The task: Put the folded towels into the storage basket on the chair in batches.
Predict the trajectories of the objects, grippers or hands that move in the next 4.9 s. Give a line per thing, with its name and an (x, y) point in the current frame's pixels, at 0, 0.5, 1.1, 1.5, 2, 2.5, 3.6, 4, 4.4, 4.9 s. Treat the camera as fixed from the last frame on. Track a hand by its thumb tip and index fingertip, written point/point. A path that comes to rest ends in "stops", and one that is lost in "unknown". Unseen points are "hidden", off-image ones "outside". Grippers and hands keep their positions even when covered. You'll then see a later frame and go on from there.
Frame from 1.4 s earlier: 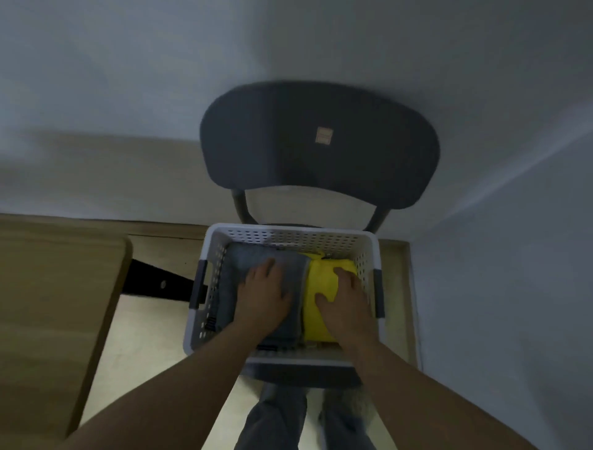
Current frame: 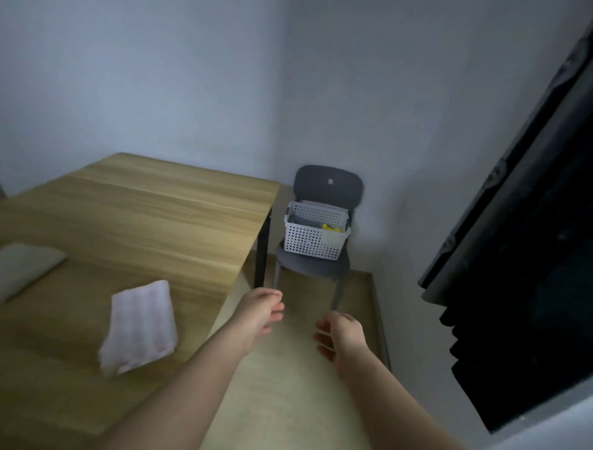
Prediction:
beige folded towel: (23, 266) (23, 266) (23, 266) (21, 291) (38, 319) (21, 316) outside outside (317, 394) (347, 281)
pink and white striped folded towel: (140, 326) (140, 326) (140, 326) (118, 320) (82, 331) (68, 352) outside outside outside (387, 302)
left hand: (278, 292)/(283, 293) (143, 428)/(158, 422) (18, 306)/(29, 280) (11, 318)/(32, 299) (3, 304)/outside outside outside outside (325, 374)/(316, 369) (356, 265)/(349, 270)
right hand: (322, 319)/(320, 318) outside (85, 355)/(119, 332) (44, 339)/(77, 316) (53, 332)/(78, 314) (54, 340)/(68, 343) outside outside (386, 442)/(391, 437) (394, 288)/(393, 287)

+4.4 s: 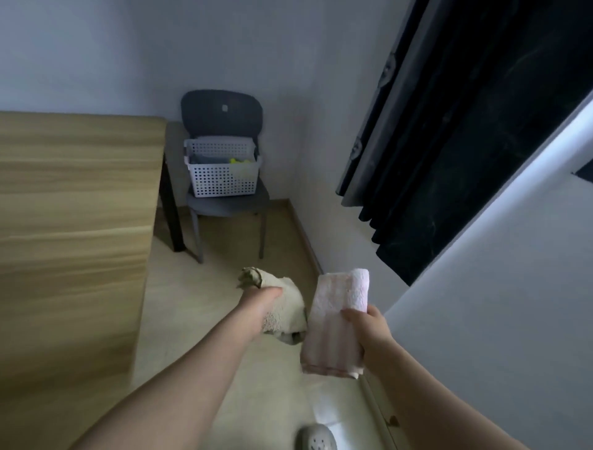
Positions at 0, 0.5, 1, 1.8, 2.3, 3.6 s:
beige folded towel: (279, 304) (277, 201) (221, 150) (212, 144) (213, 160) (210, 148)
pink and white striped folded towel: (335, 323) (314, 213) (253, 157) (240, 154) (241, 171) (239, 151)
left hand: (283, 286)/(272, 286) (280, 185)/(275, 193) (220, 134)/(210, 141) (210, 135)/(203, 144) (207, 155)/(194, 152) (218, 151)/(215, 152)
right hand: (343, 312)/(347, 307) (318, 197)/(316, 197) (253, 143)/(254, 141) (242, 147)/(242, 148) (243, 165)/(247, 169) (234, 154)/(236, 153)

